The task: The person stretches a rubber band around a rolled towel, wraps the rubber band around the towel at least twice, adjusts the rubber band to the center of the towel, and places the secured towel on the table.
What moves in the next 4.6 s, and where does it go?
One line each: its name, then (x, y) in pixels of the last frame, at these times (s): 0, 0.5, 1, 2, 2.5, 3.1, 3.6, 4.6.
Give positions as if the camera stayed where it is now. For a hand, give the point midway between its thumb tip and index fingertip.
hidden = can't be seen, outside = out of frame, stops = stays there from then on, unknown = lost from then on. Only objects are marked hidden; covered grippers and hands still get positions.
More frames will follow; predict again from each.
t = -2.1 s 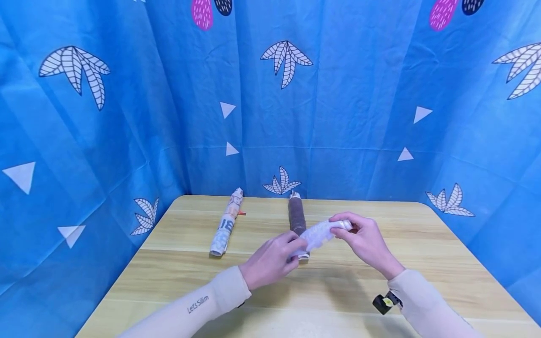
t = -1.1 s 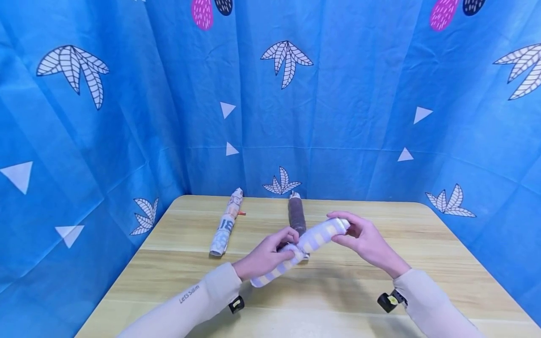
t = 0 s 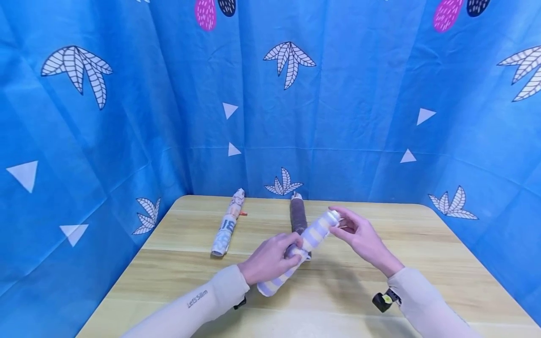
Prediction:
lavender and yellow striped rolled towel: (298, 251) (280, 234) (266, 228) (258, 222) stops
left hand: (298, 253) (280, 231) (265, 221) (255, 211) (256, 211) (274, 210) (293, 210) (296, 204)
right hand: (327, 219) (332, 220) (329, 227) (328, 236) (332, 237) (341, 241) (349, 243) (360, 247)

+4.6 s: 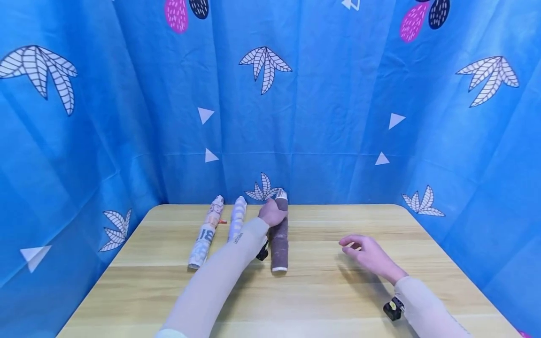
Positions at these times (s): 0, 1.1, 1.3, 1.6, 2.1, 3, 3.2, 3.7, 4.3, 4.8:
brown rolled towel with white trim: (280, 232) (275, 245) (272, 250) (271, 258) (270, 266) (271, 269) (271, 270) stops
thin tan rubber band: hidden hidden hidden hidden hidden (342, 254) (336, 254) (327, 254) (329, 250) (326, 246)
left hand: (276, 208) (293, 218) (293, 223) (294, 234) (295, 246) (293, 250) (294, 252) (291, 256) stops
right hand: (339, 248) (350, 245) (349, 246) (347, 246) (350, 246) (342, 254) (336, 255) (322, 250) (319, 249) (317, 244)

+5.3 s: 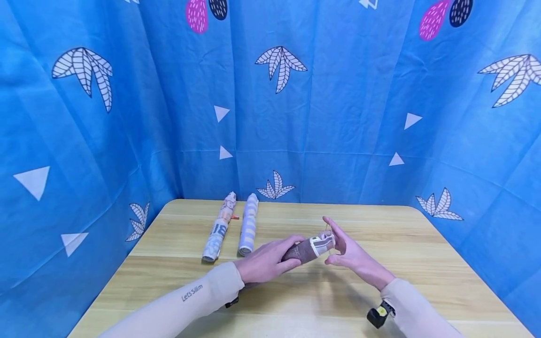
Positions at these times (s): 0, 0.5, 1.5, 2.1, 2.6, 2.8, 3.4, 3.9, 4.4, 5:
brown rolled towel with white trim: (280, 265) (279, 265) (278, 267) (280, 263) (282, 281) (282, 281) (273, 286) (267, 290) (266, 292) (266, 297)
thin tan rubber band: (328, 241) (314, 246) hidden (307, 252) hidden hidden hidden hidden hidden hidden
left hand: (302, 253) (303, 255) (300, 259) (292, 239) (298, 253) (296, 249) (300, 259) (293, 263) (293, 267) (294, 276)
right hand: (321, 237) (306, 246) (300, 246) (305, 261) (321, 234) (322, 233) (302, 235) (297, 254) (300, 262) (304, 273)

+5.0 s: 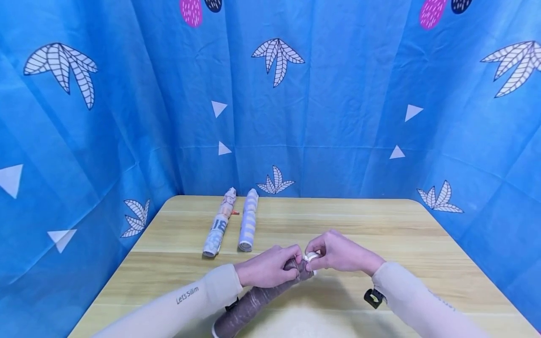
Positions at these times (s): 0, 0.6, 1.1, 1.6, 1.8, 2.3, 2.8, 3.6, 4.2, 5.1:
brown rolled towel with white trim: (265, 293) (265, 294) (263, 291) (261, 292) (261, 292) (259, 294) (267, 282) (270, 274) (268, 284) (265, 293)
left hand: (294, 272) (295, 272) (291, 268) (291, 270) (291, 269) (288, 268) (290, 258) (299, 257) (301, 258) (290, 268)
right hand: (303, 269) (306, 269) (303, 265) (299, 268) (300, 268) (296, 267) (301, 249) (303, 251) (301, 254) (298, 258)

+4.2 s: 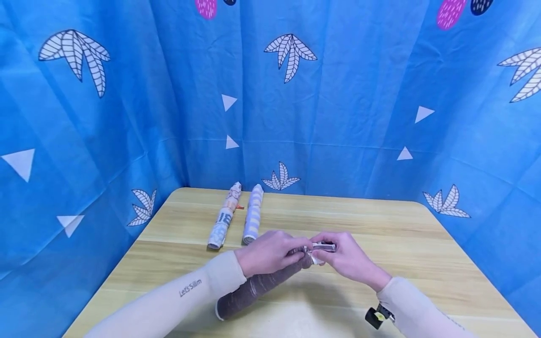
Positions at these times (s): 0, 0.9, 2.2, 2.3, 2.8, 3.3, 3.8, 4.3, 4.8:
brown rolled towel with white trim: (273, 278) (271, 287) (283, 273) (283, 268) (285, 266) (286, 269) (284, 271) (289, 261) (287, 259)
left hand: (307, 254) (296, 263) (299, 256) (304, 254) (309, 257) (310, 255) (307, 260) (295, 262) (307, 259)
right hand: (307, 250) (304, 254) (313, 242) (314, 240) (313, 241) (314, 241) (311, 247) (319, 242) (310, 241)

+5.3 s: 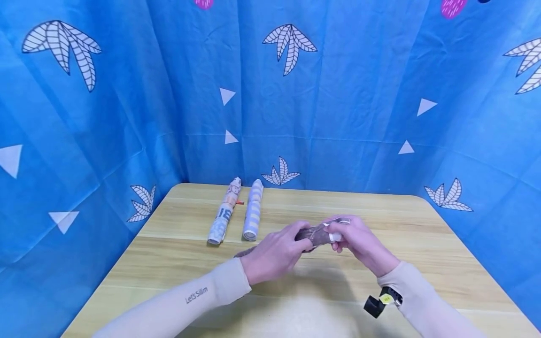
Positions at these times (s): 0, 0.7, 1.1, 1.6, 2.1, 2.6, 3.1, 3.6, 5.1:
brown rolled towel with white trim: (292, 243) (294, 260) (293, 264) (296, 262) (298, 254) (294, 245) stops
left hand: (303, 251) (311, 251) (310, 252) (310, 256) (316, 248) (314, 246) (304, 253) (304, 246) (306, 250)
right hand: (321, 230) (320, 229) (319, 241) (319, 235) (320, 233) (318, 233) (323, 231) (323, 221) (319, 235)

